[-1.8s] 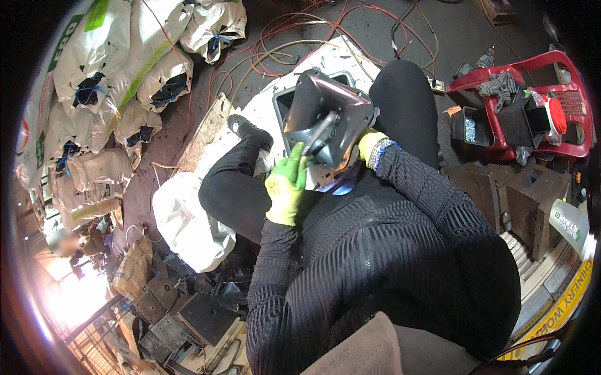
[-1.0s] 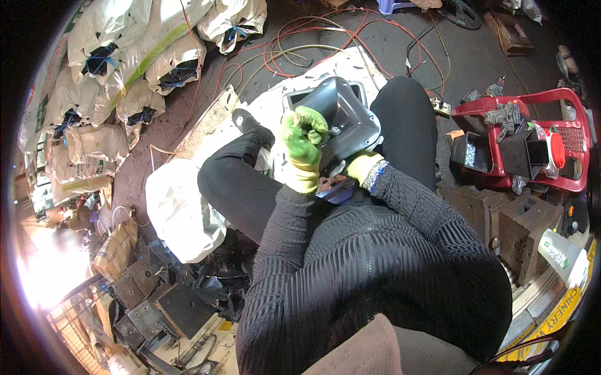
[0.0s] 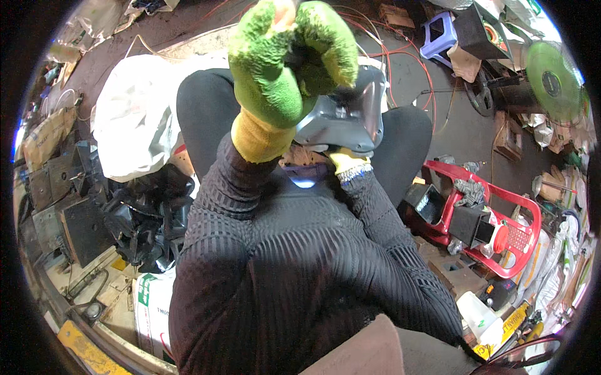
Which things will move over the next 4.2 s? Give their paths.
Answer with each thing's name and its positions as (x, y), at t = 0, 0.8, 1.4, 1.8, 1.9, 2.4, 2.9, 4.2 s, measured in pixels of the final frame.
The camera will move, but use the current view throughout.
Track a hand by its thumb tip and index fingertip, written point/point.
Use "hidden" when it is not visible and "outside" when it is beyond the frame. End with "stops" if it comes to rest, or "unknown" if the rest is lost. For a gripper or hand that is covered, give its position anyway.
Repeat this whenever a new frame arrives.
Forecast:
L-shaped metal rod tool: (299, 58) (326, 59) (347, 86) (310, 74) (286, 60) (322, 107) (223, 164) (170, 216)
black plastic speaker horn: (340, 111) (337, 109) (326, 118) (327, 112) (325, 108) (328, 95) (246, 115) hidden
left hand: (319, 37)/(347, 70) (333, 44)/(353, 72) (364, 85)/(363, 101) (317, 63)/(334, 78) (307, 63)/(321, 70) (333, 125)/(321, 113) (228, 131)/(236, 125) (176, 220)/(173, 221)
right hand: (353, 104)/(338, 94) (358, 98)/(339, 89) (353, 104)/(333, 96) (353, 96)/(331, 88) (352, 94)/(330, 87) (359, 89)/(338, 87) (327, 95)/(323, 91) (332, 84)/(311, 86)

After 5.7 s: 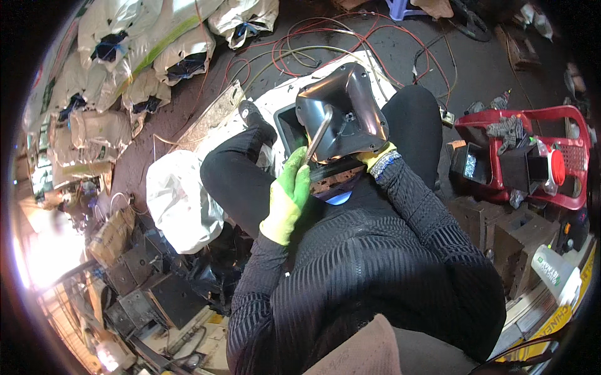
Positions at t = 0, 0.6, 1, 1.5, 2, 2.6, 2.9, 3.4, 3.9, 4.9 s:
L-shaped metal rod tool: (312, 148) (329, 146) (327, 147) (312, 142) (239, 139) (288, 116) (289, 126) (294, 124) (263, 126) (263, 158)
black plastic speaker horn: (342, 114) (349, 122) hidden hidden hidden hidden (336, 125) (338, 129) (331, 131) (294, 135)
left hand: (304, 171)/(301, 156) (321, 159)/(318, 159) (320, 159)/(313, 162) (309, 152)/(304, 156) (181, 132)/(243, 143) (264, 95)/(297, 107) (264, 97)/(300, 116) (273, 103)/(308, 122) (250, 111)/(281, 128) (276, 172)/(271, 163)

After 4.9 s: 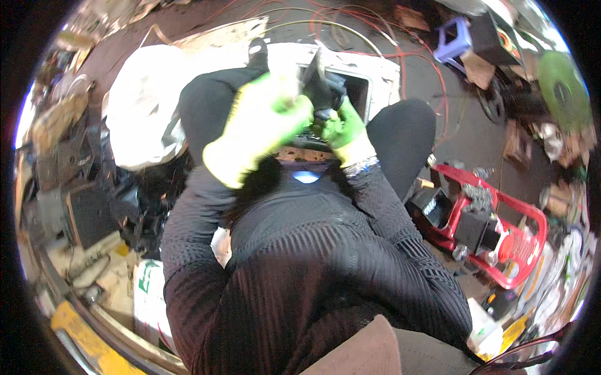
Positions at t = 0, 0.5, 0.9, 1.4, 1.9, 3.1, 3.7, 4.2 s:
L-shaped metal rod tool: (289, 94) (211, 220) (198, 218) (190, 208) (156, 174) (298, 117) (296, 178) (306, 114)
black plastic speaker horn: hidden hidden (216, 213) (208, 205) (211, 120) (371, 86) (372, 92) (363, 95)
left hand: (294, 116)/(294, 103) (218, 229)/(216, 229) (206, 212)/(204, 219) (196, 206)/(197, 210) (164, 171)/(180, 156) (317, 82)/(319, 93) (305, 145)/(310, 148) (296, 132)/(298, 117)
right hand: (343, 101)/(330, 104) (336, 93)/(323, 96) (339, 102)/(332, 107) (334, 106)/(328, 108) (325, 75)/(278, 83) (367, 116)/(364, 103) (348, 119)/(355, 106) (368, 114)/(364, 100)

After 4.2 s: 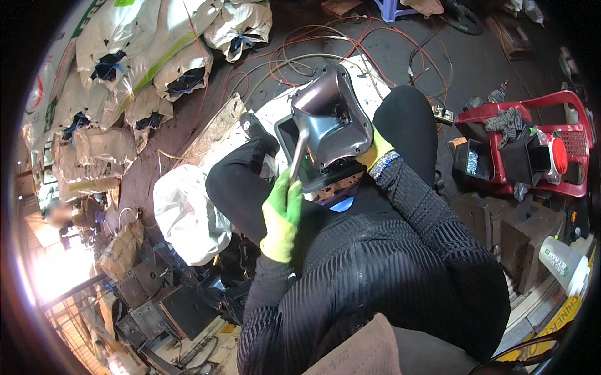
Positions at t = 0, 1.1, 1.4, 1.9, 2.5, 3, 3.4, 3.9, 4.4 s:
L-shaped metal rod tool: (295, 169) (232, 173) (250, 140) (288, 132) (231, 160) (303, 133) (287, 184) (290, 146) (215, 280)
black plastic speaker horn: (333, 117) (327, 133) (323, 129) (330, 131) (323, 138) (318, 150) (310, 143) (307, 135) (222, 281)
left hand: (295, 188)/(291, 174) (219, 181)/(247, 153) (235, 139)/(272, 141) (267, 107)/(314, 128) (225, 151)/(273, 158) (304, 117)/(322, 128) (342, 180)/(326, 159) (310, 148)/(300, 141) (225, 279)/(229, 283)
right hand: (350, 129)/(341, 119) (338, 139)/(336, 115) (325, 132)/(323, 109) (333, 125)/(321, 110) (334, 124)/(311, 119) (329, 131)/(313, 123) (333, 134)/(319, 134) (324, 117)/(312, 117) (316, 148)/(324, 150)

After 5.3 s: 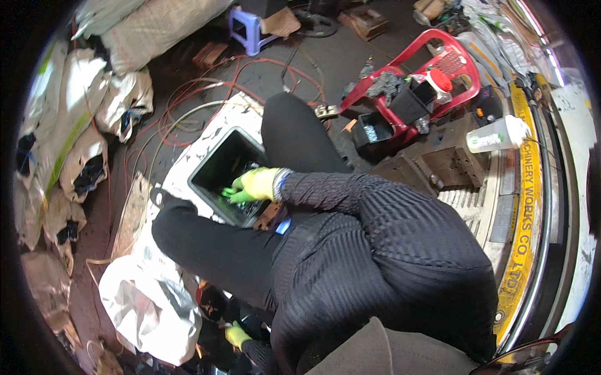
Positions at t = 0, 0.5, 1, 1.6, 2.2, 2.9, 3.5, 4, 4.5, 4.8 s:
L-shaped metal rod tool: (224, 325) outside (211, 243) (233, 199) (240, 182) (194, 201) (171, 230) (205, 182) (208, 153) (194, 152)
black plastic speaker horn: (216, 305) (209, 346) (238, 182) (235, 170) (239, 160) (239, 160) (235, 166) (241, 166) stops
left hand: (235, 323)/(231, 328) (163, 306)/(154, 302) (197, 222)/(204, 221) (236, 222)/(224, 207) (240, 204)/(233, 185) (207, 198)/(210, 186) (146, 243)/(162, 234) (160, 234)/(191, 228) (154, 150)/(185, 143) (189, 169)/(214, 156)
right hand: (234, 202)/(238, 192) (215, 231)/(224, 258) (243, 170)/(231, 183) (252, 158)/(243, 158) (251, 154)/(241, 155) (250, 152)/(239, 156) (238, 186)/(228, 148) (248, 166)/(234, 169) stops

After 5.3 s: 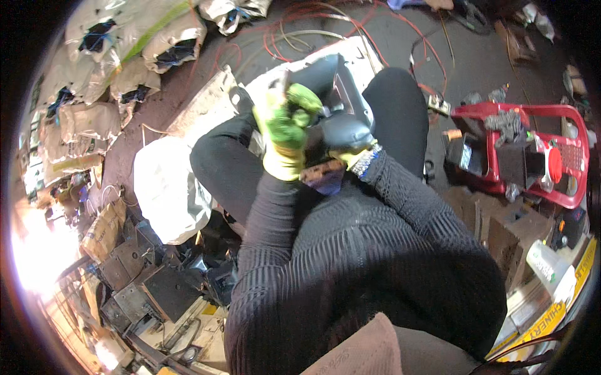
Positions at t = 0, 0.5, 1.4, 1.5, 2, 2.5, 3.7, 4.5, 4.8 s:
L-shaped metal rod tool: (293, 105) (305, 98) (273, 110) (296, 109) (291, 154) (193, 199) (245, 230) (237, 220) (243, 180)
black plastic speaker horn: (327, 109) (324, 108) (326, 115) (320, 121) (310, 115) (227, 152) hidden hidden hidden
black plastic speaker horn: hidden hidden hidden hidden hidden hidden (253, 207) (248, 177) (289, 153)
left hand: (284, 102)/(296, 99) (289, 86)/(308, 84) (271, 112)/(305, 115) (292, 107)/(316, 112) (328, 152)/(319, 120) (222, 172)/(223, 166) (246, 205)/(248, 209) (248, 219)/(248, 203) (260, 176)/(260, 157)
right hand: (326, 118)/(314, 107) (325, 119)/(315, 105) (334, 117)/(320, 116) (330, 117)/(316, 116) (317, 135)/(304, 128) (314, 115)/(311, 115) (332, 114)/(335, 110) (280, 142)/(265, 152) (340, 136)/(323, 137)

